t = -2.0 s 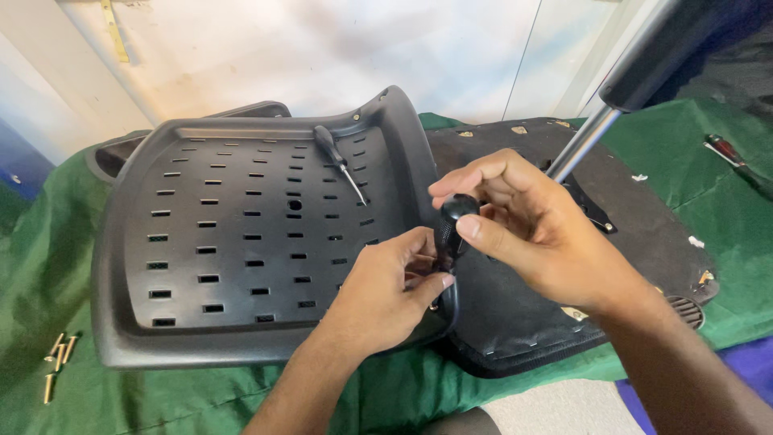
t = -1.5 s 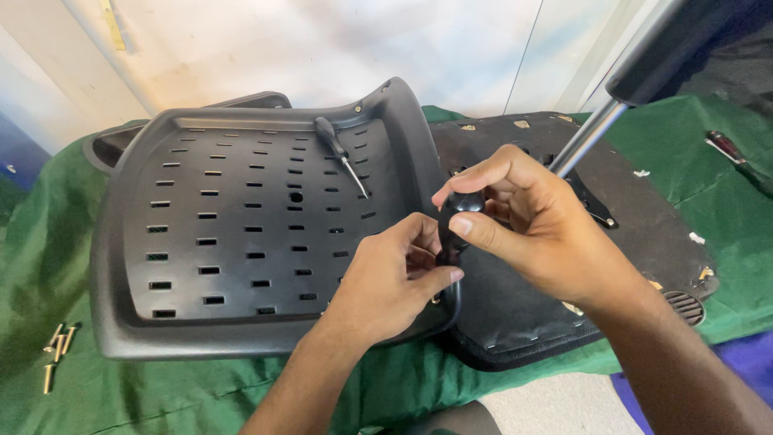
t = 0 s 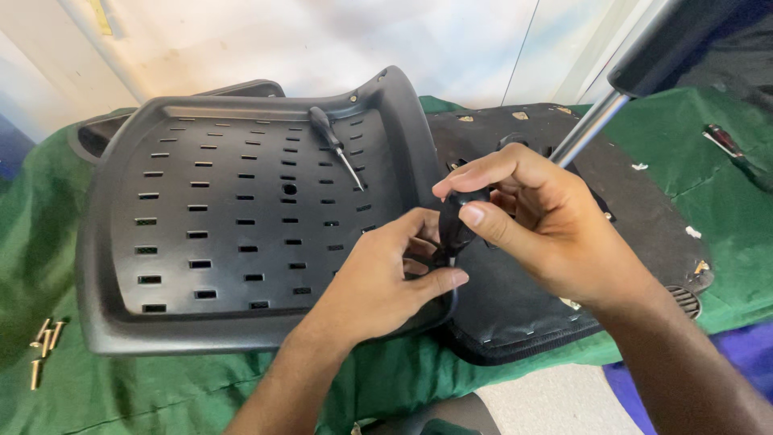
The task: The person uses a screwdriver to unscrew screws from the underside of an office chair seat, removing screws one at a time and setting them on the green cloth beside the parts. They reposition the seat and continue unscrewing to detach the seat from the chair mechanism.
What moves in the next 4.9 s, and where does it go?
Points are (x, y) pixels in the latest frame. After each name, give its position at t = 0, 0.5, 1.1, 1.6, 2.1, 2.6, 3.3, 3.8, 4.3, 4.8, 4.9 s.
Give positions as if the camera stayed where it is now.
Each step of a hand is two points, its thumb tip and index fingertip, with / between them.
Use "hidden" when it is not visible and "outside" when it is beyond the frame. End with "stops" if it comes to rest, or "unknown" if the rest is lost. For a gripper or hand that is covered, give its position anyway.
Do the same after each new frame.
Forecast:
large black-handled screwdriver: (455, 226) (458, 223) (469, 212) (443, 215) (439, 220) (448, 233) (445, 233) (427, 238) (423, 240) (403, 247) (398, 250)
small metal screw: hidden hidden hidden hidden (343, 289) (368, 294) (384, 299) (387, 293) (389, 296) stops
left hand: (459, 277)/(444, 244) (450, 265)/(451, 246) (340, 279)/(341, 266) (329, 297)/(319, 287) (336, 292)/(334, 280) (362, 295)/(366, 281) (380, 302)/(392, 285) (394, 305)/(391, 285) (394, 304)/(391, 290) (391, 306)/(391, 288) (388, 306)/(391, 289)
right hand: (470, 216)/(460, 192) (480, 221)/(472, 184) (482, 190)/(499, 154) (477, 189)/(492, 172) (466, 201)/(483, 188) (472, 206)/(483, 184) (459, 210)/(471, 176) (432, 228)/(443, 190) (423, 235)/(437, 192) (398, 253)/(404, 197) (415, 251)/(402, 202)

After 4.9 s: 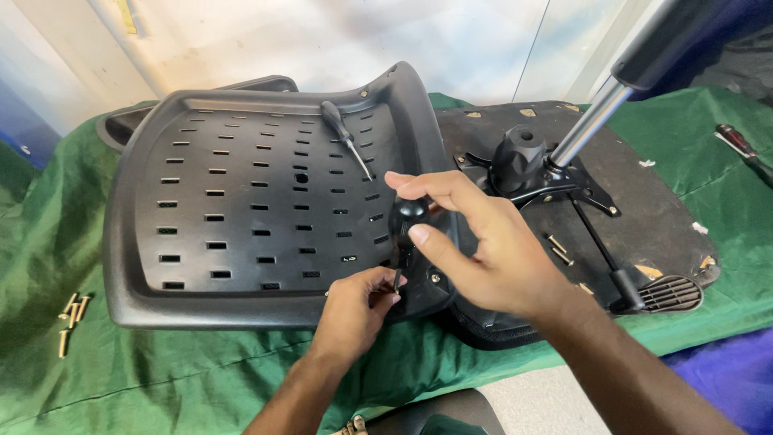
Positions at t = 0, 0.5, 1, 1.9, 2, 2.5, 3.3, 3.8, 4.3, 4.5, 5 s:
large black-handled screwdriver: (405, 236) (402, 244) (398, 238) (405, 236) (406, 235) (403, 234) (387, 244) (383, 240) stops
left hand: (396, 297)/(400, 281) (390, 296)/(391, 282) (390, 297)/(392, 283) (385, 301)/(396, 284) (381, 294)/(391, 278) (412, 273)/(392, 245) (403, 274)/(391, 247) (388, 276)/(396, 245) (393, 275)/(390, 253) (391, 271)/(397, 242) (394, 270)/(392, 248)
right hand: (421, 237)/(409, 190) (400, 257)/(401, 210) (407, 240)/(409, 201) (406, 240)/(410, 198) (405, 241)/(411, 197) (397, 242)/(408, 190) (389, 251)/(370, 211) (387, 248)/(365, 200) (395, 238)/(378, 195) (390, 238)/(371, 198) (380, 247)/(370, 204)

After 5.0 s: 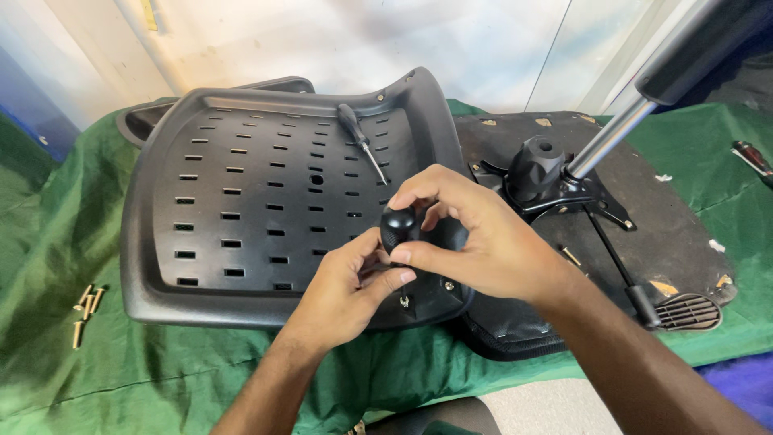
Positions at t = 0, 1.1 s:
left hand: (410, 276)/(408, 253) (408, 306)/(403, 297)
right hand: (401, 252)/(393, 208) (413, 242)/(392, 205)

